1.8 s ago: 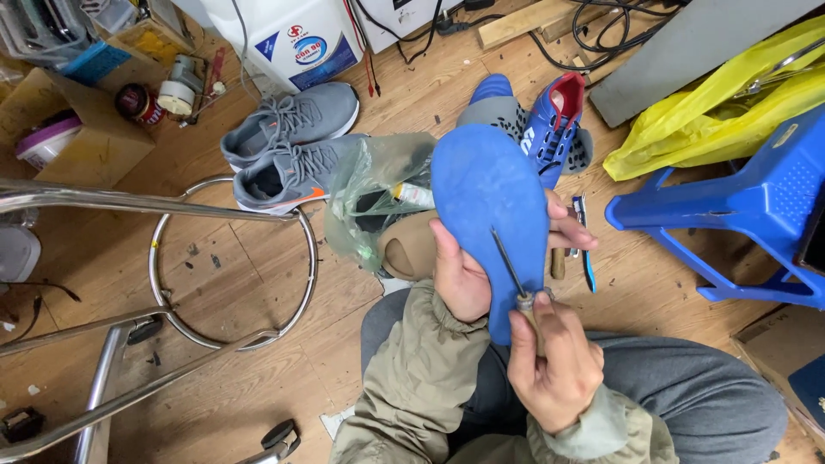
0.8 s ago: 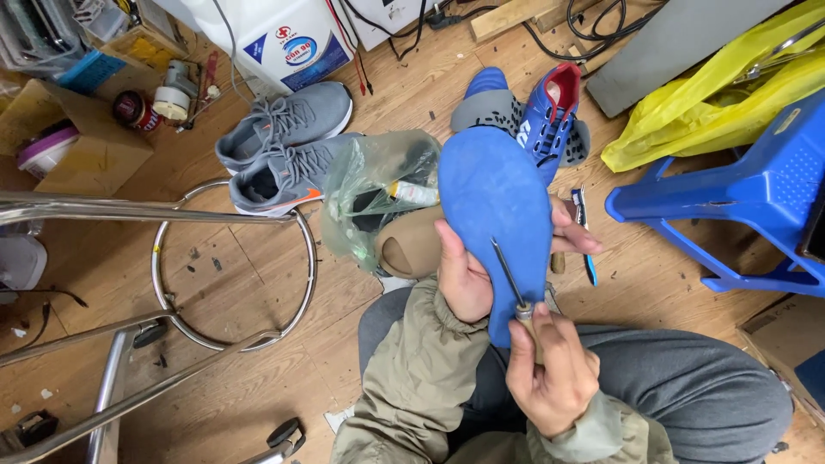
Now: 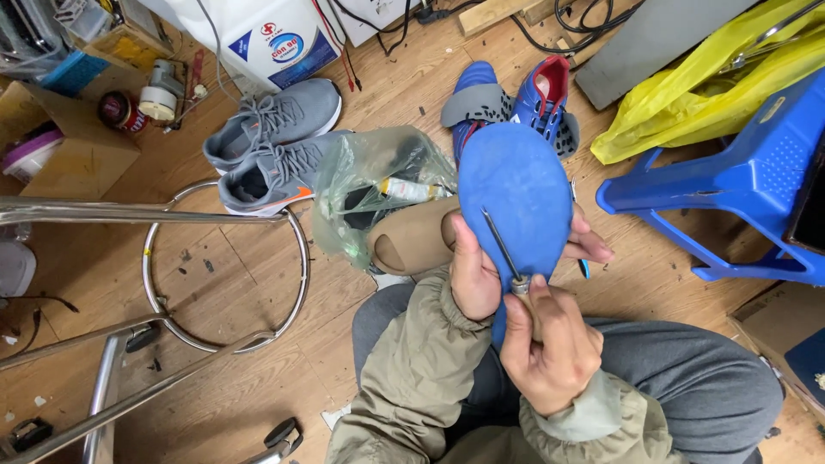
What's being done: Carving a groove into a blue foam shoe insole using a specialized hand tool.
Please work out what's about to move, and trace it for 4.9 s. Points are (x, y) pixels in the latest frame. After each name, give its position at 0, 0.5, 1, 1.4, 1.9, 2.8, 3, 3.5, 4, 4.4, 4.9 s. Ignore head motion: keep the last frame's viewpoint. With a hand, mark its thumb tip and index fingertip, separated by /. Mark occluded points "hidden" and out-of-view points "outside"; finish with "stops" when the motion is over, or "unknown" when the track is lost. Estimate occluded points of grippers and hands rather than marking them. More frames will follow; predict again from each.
blue foam shoe insole: (514, 223) (523, 224) (538, 227) (529, 228) (527, 231) (524, 232) (533, 232) (530, 232) (543, 229) (539, 232) (538, 235)
wooden-handled metal grooving tool: (520, 281) (531, 292) (528, 285) (525, 286) (532, 307) (531, 303) (530, 287) (529, 302) (536, 275) (544, 280) (546, 302)
left hand: (448, 215)/(572, 208) (457, 215)/(579, 213) (479, 203)/(600, 216) (472, 214)/(583, 194) (470, 215)/(583, 209) (468, 218)/(576, 193) (474, 225)/(586, 200) (481, 225)/(578, 189) (494, 241)/(584, 201) (493, 246)/(585, 207) (493, 245)/(574, 198)
right hand: (516, 294)/(536, 287) (527, 306)/(543, 298) (526, 298)/(541, 293) (522, 298)/(536, 288) (531, 317)/(545, 310) (528, 314)/(544, 310) (530, 298)/(545, 291) (527, 313)/(542, 309) (531, 302)/(547, 294) (541, 291)/(559, 283) (543, 313)/(559, 312)

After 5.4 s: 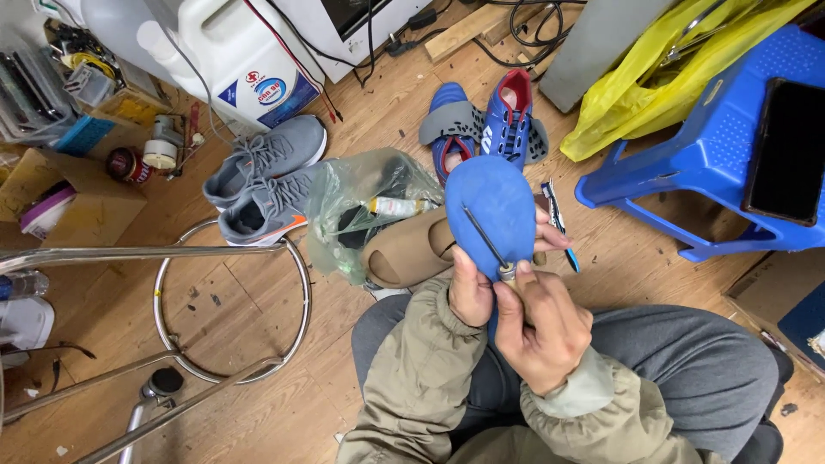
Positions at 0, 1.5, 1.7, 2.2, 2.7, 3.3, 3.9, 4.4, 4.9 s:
blue foam shoe insole: (492, 232) (453, 259) (449, 255) (448, 254) (448, 257) (442, 253) (455, 245) stops
wooden-handled metal grooving tool: (505, 269) (473, 312) (475, 310) (473, 316) (469, 311) (476, 316) (470, 283) (471, 275) (484, 284)
left hand: (453, 253)/(535, 205) (386, 213)/(434, 181) (391, 214)/(430, 190) (390, 209)/(429, 201) (385, 221)/(430, 206) (375, 217)/(414, 195) (397, 230)/(447, 176) (397, 228)/(442, 172) (399, 228)/(451, 177)
right hand: (505, 281)/(518, 271) (475, 325)/(482, 314) (478, 322)/(483, 311) (476, 330)/(484, 316) (471, 323)/(479, 310) (481, 329)/(488, 320) (470, 294)/(482, 285) (471, 285)/(480, 281) (485, 294)/(493, 285)

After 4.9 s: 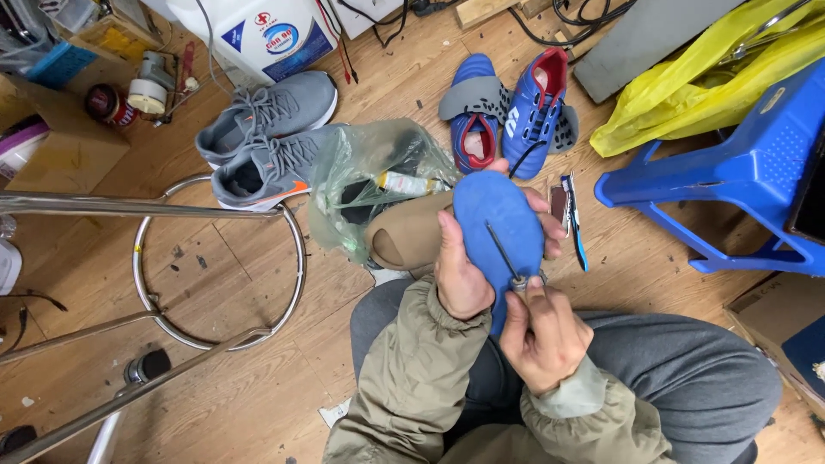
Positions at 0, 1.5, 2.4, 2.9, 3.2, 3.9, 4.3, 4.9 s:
blue foam shoe insole: (500, 238) (520, 251) (519, 259) (531, 257) (526, 223) (560, 260) (559, 271) (545, 260)
wooden-handled metal grooving tool: (518, 281) (532, 302) (520, 318) (528, 304) (610, 333) (635, 219) (614, 224) (658, 182)
left hand: (437, 214)/(500, 160) (459, 200)/(531, 168) (459, 204)/(523, 169) (476, 212)/(543, 174) (458, 153)/(533, 115) (554, 173)/(613, 194) (556, 183)/(614, 199) (531, 174)/(586, 179)
right hand: (517, 291)/(529, 284) (531, 313)/(544, 307) (520, 329)/(532, 320) (525, 314)/(539, 311) (609, 344)/(631, 321) (655, 220)/(642, 204) (639, 218)/(618, 209) (654, 176)/(664, 169)

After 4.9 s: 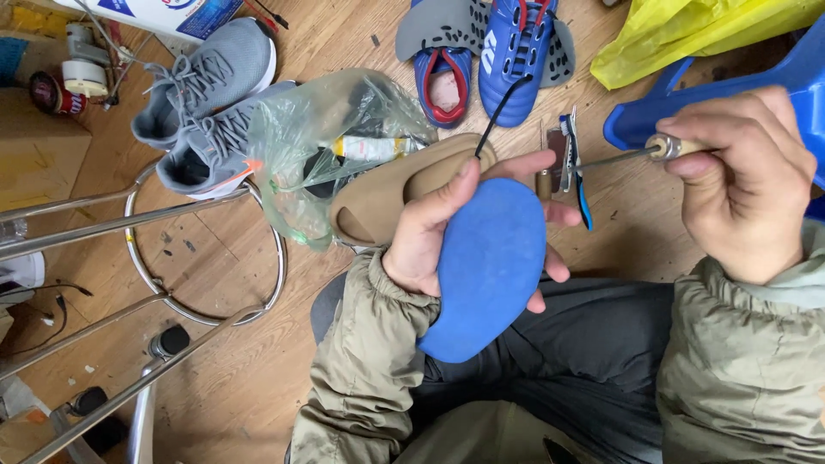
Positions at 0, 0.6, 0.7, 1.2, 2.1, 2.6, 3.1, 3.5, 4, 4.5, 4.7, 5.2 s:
blue foam shoe insole: (490, 268) (519, 162) (523, 178) (524, 195) (465, 223) (499, 243) (509, 242) (491, 233) (505, 238) (510, 236) (506, 239) (501, 243)
wooden-handled metal grooving tool: (657, 148) (618, 205) (619, 209) (621, 208) (628, 187) (644, 191) (583, 220) (569, 240) (543, 226) (519, 225) (527, 221) (532, 219)
left hand: (468, 161)/(551, 154) (532, 222)/(490, 126) (518, 205)/(501, 139) (489, 183)/(461, 108) (403, 194)/(491, 144) (418, 204)/(556, 214) (450, 216)/(559, 199) (410, 214)/(518, 145) (449, 231)/(530, 162) (464, 246)/(527, 166) (464, 248)/(527, 168) (463, 258)/(521, 173)
right hand: (652, 141)/(667, 128) (551, 214)/(563, 217) (555, 221)/(571, 226) (556, 232)/(567, 236) (663, 203)/(586, 168) (635, 196)/(644, 180) (605, 238)/(586, 199) (577, 236)/(578, 230) (556, 235)/(556, 214) (539, 240)/(527, 227) (547, 239)/(533, 224) (547, 233)/(541, 225)

